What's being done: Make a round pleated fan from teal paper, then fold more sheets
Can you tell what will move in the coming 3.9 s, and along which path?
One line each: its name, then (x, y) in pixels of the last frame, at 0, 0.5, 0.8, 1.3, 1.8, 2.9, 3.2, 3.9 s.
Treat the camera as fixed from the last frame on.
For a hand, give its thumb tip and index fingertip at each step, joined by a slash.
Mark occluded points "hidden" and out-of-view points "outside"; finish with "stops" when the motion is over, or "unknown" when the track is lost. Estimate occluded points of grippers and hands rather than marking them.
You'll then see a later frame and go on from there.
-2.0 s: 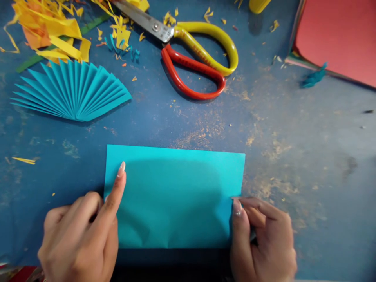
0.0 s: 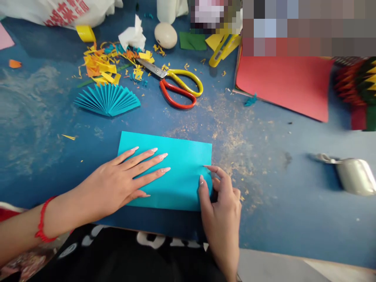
teal paper sheet: (164, 172) (164, 171) (164, 171) (163, 171) (163, 172) (148, 182) (149, 181) (156, 174)
left hand: (149, 189)/(169, 171) (150, 192)/(169, 170) (153, 189)/(165, 161) (156, 197)/(169, 168) (138, 191)/(153, 165) (86, 195)/(84, 149) (101, 192)/(92, 151) (114, 195)/(101, 156)
right hand: (202, 178)/(205, 169) (193, 183)/(187, 158) (170, 189)/(170, 161) (161, 200)/(169, 164) (161, 204)/(155, 176) (135, 239)/(105, 197) (134, 237)/(106, 196) (137, 231)/(112, 192)

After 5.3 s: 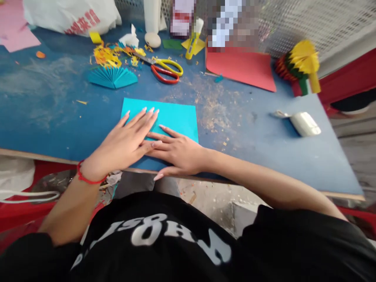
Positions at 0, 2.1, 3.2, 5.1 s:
teal paper sheet: (160, 133) hidden (212, 27) hidden

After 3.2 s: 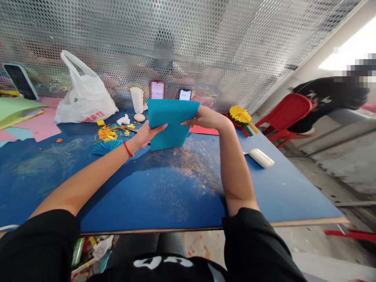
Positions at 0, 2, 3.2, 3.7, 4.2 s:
teal paper sheet: (172, 122) hidden (126, 135) (130, 134) (135, 133)

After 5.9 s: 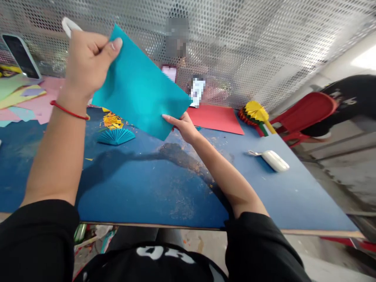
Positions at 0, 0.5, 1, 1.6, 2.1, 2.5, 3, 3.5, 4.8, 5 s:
teal paper sheet: (141, 88) (171, 106) (156, 141) (163, 145) (163, 110) (160, 142) (163, 143) (173, 165) stops
left hand: (122, 44)/(108, 71) (176, 134)/(171, 119) (178, 106)/(169, 116) (185, 107)/(162, 116) (121, 67)/(100, 72) (142, 122)/(135, 110) (156, 128)/(156, 117) (170, 151)/(170, 137) (168, 156)/(169, 142) (169, 157)/(170, 144)
right hand: (164, 115)/(165, 115) (176, 109)/(176, 112) (169, 104)/(176, 123) (169, 110)/(174, 124) (207, 77)/(207, 96) (185, 122)/(193, 125) (186, 123)/(190, 128) (201, 144)/(208, 150) (207, 145)/(216, 156) (204, 151)/(214, 159)

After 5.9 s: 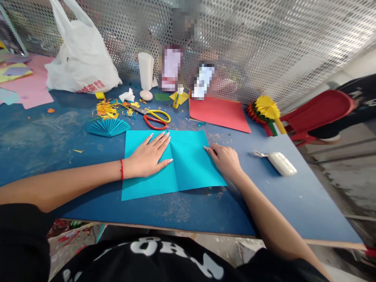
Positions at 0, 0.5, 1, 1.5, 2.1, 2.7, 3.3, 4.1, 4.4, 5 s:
teal paper sheet: (173, 161) (174, 161) (175, 160) (173, 158) (172, 156) (150, 157) (150, 157) (146, 162) (144, 161) (141, 176)
teal paper half sheet: hidden hidden hidden hidden hidden (204, 149) (212, 141) stops
left hand: (172, 160)/(171, 139) (174, 174)/(173, 148) (176, 177)/(174, 151) (177, 180)/(175, 152) (179, 193)/(189, 170) (179, 193)/(189, 170) (152, 199)/(153, 197) (146, 188)/(146, 193) (157, 205)/(153, 204) (136, 208)/(145, 204)
right hand: (205, 148)/(212, 157) (208, 144)/(219, 158) (206, 164)/(222, 169) (210, 170)/(226, 172) (209, 171)/(224, 173) (214, 164)/(231, 168) (194, 167)/(195, 157) (168, 193)/(159, 184) (165, 187)/(159, 184) (163, 201)/(162, 207)

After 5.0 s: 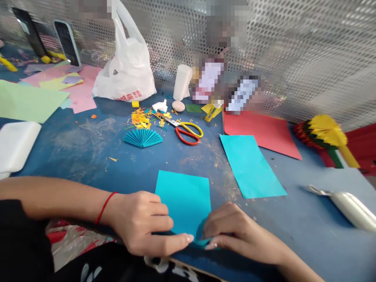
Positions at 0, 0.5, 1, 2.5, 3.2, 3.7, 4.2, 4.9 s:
teal paper sheet: (182, 205) (187, 197) (186, 191) (185, 182) (186, 178) (185, 180) (186, 181) (186, 184)
left hand: (175, 244)/(184, 241) (175, 260)/(191, 234) (170, 246)/(196, 237) (172, 249)/(198, 229) (175, 246)/(199, 225) (175, 242)/(199, 217) (177, 236)/(200, 213) (175, 233)/(200, 204)
right hand: (210, 247)/(203, 248) (201, 191)/(212, 197) (194, 187)/(205, 187) (197, 177)/(199, 170) (197, 176)/(194, 156) (197, 178)/(196, 159) stops

